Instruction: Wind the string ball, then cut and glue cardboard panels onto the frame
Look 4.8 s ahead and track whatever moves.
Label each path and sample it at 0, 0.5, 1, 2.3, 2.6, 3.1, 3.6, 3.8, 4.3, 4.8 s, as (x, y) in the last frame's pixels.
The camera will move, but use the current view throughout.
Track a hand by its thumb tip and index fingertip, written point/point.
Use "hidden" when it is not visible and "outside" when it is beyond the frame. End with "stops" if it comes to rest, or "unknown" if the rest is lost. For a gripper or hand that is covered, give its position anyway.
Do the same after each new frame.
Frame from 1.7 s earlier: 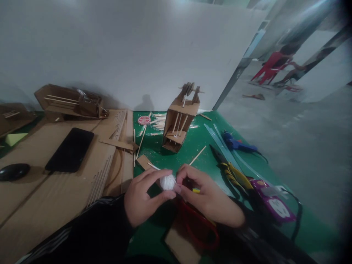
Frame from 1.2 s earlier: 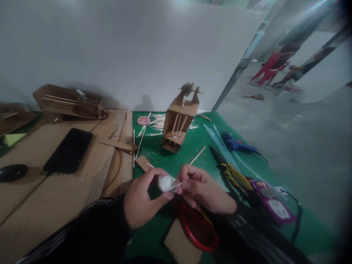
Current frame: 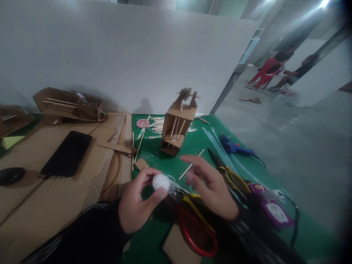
white string ball: (161, 183) (166, 189) (166, 187) (165, 187) (159, 176) (164, 185) (167, 190) (163, 182) (164, 184) (165, 186)
left hand: (165, 187)/(161, 175) (171, 196)/(171, 181) (168, 197)/(168, 175) (164, 194)/(165, 175) (156, 179)/(156, 166) (165, 188)/(170, 173) (165, 195)/(163, 181) (161, 187)/(160, 175) (165, 184)/(163, 177) (164, 190)/(164, 172)
right hand: (186, 173)/(179, 159) (180, 175)/(176, 182) (167, 176)/(167, 185) (164, 171)/(164, 176) (162, 185)/(162, 194) (176, 193)/(173, 199) (164, 166)/(163, 170) (162, 177)/(163, 183) (173, 203)/(171, 210) (168, 168)/(168, 172)

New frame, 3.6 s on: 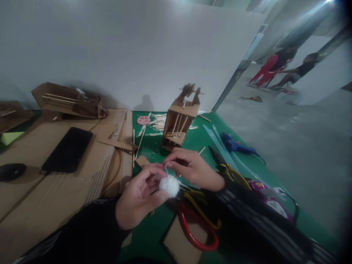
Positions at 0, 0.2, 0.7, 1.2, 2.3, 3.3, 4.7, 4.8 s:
white string ball: (169, 186) (166, 179) (166, 180) (167, 183) (167, 182) (168, 186) stops
wooden stick wrapped in white string: hidden hidden hidden hidden hidden (178, 205) (172, 228) (172, 228)
left hand: (167, 191)/(165, 177) (163, 184)/(162, 172) (167, 181)/(165, 173) (166, 186)/(166, 169) (166, 186)/(162, 168) (167, 188)/(170, 174) (164, 183)/(171, 176) (163, 183)/(167, 173)
right hand: (166, 163)/(165, 167) (164, 173)/(165, 179) (175, 199)/(173, 206) (171, 165)/(170, 168) (169, 167)/(167, 171) (176, 174)/(170, 177) (175, 175)/(173, 179) (173, 172)/(171, 175)

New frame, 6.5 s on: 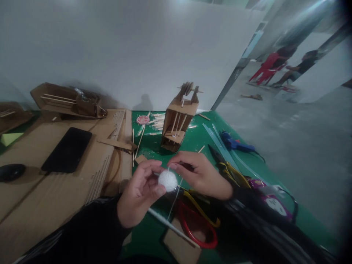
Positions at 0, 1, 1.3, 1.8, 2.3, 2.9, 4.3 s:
white string ball: (168, 181) (167, 179) (170, 184) (162, 175) (165, 179) (164, 177) (166, 176)
wooden stick wrapped in white string: (171, 226) (169, 227) (170, 223) (168, 222) (168, 225) (166, 227) (164, 228)
left hand: (164, 185)/(162, 165) (168, 186)/(167, 171) (168, 190)/(165, 174) (162, 179)/(160, 167) (165, 182)/(166, 170) (162, 181)/(161, 170) (165, 182)/(163, 169)
right hand: (170, 165)/(168, 169) (179, 193)/(180, 203) (173, 171)/(170, 176) (164, 178)/(165, 189) (179, 188)/(177, 196) (163, 168)/(162, 175) (167, 165)/(164, 168)

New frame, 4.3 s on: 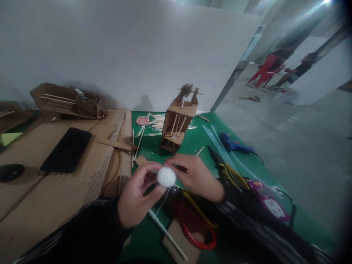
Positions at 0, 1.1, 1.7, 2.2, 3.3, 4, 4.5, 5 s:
white string ball: (166, 177) (159, 171) (166, 183) (160, 173) (169, 187) (160, 173) (161, 175) (164, 181)
wooden stick wrapped in white string: (163, 229) (163, 229) (161, 236) (156, 235) (158, 224) (158, 219) (160, 217) (157, 219)
left hand: (164, 183)/(162, 169) (161, 177)/(157, 162) (169, 193)/(165, 173) (163, 180)/(159, 166) (167, 193)/(162, 168) (158, 176)/(158, 162) (163, 181)/(163, 166) (165, 185)/(166, 170)
right hand: (167, 166)/(163, 168) (160, 191)/(160, 201) (178, 174)/(172, 177) (161, 175)/(165, 185) (168, 168)/(165, 168) (164, 187)/(163, 193) (175, 179)/(171, 184) (170, 170)/(166, 174)

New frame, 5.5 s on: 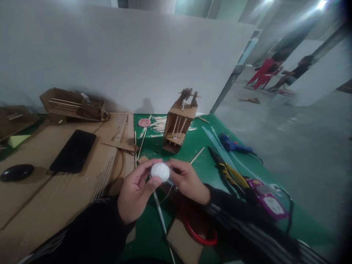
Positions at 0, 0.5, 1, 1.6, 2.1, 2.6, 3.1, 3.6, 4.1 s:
white string ball: (160, 172) (158, 170) (161, 172) (168, 180) (159, 171) (163, 174) (167, 181) (165, 176) (167, 180)
wooden stick wrapped in white string: (161, 216) (161, 216) (161, 216) (161, 216) (161, 216) (146, 228) (138, 232) (137, 230) (136, 233)
left hand: (161, 176)/(162, 161) (158, 173)/(156, 161) (164, 180)/(159, 165) (169, 189)/(162, 172) (161, 177)/(152, 165) (161, 179)/(160, 168) (169, 188)/(165, 164) (166, 183)/(164, 167) (170, 189)/(164, 172)
right hand: (162, 168)/(160, 173) (156, 181)/(154, 189) (176, 182)/(171, 188) (168, 165)/(165, 168) (161, 184)/(160, 191) (175, 187)/(168, 189) (173, 164)/(169, 166) (163, 181)/(162, 188) (182, 194)/(174, 197)

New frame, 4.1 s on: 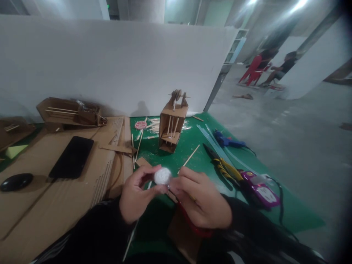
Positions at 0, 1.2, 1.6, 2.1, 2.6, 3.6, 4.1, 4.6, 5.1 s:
white string ball: (163, 177) (160, 173) (164, 179) (166, 182) (156, 170) (164, 184) (161, 176) (159, 172) (163, 179)
wooden stick wrapped in white string: (135, 228) (160, 218) stops
left hand: (166, 185)/(160, 170) (162, 179)/(158, 165) (166, 186)/(164, 171) (165, 187)/(161, 162) (155, 174)/(155, 160) (164, 187)/(160, 170) (160, 179)/(162, 165) (159, 172)/(155, 163) (163, 181)/(166, 172)
right hand: (176, 188)/(169, 192) (170, 188)/(170, 197) (175, 183)/(174, 191) (164, 166)/(165, 169) (159, 176)/(162, 183) (165, 173)/(164, 176) (160, 170)/(162, 176) (168, 189)/(167, 196) (171, 177)/(170, 183)

